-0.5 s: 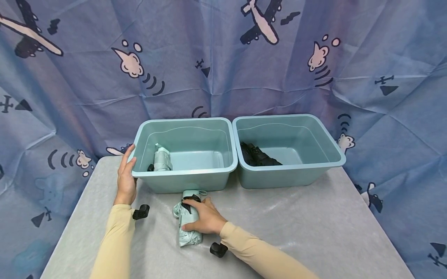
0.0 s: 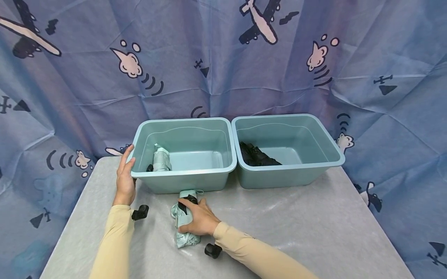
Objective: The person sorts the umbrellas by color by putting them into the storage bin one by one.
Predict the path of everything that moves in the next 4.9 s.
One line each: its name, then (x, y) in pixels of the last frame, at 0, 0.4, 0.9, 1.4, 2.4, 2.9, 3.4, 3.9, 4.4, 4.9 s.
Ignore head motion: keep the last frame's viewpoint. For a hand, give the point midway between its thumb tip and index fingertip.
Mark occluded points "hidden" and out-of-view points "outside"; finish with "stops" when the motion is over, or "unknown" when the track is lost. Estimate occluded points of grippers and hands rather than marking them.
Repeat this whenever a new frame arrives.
mint green folded umbrella with black patch: (187, 219) (186, 219) (186, 219) (185, 222) (177, 173) (173, 143) (175, 142) (176, 148) (175, 155) (172, 160)
right hand: (186, 214) (185, 215) (184, 215) (181, 217) (172, 168) (170, 137) (173, 137) (174, 144) (175, 152) (175, 156)

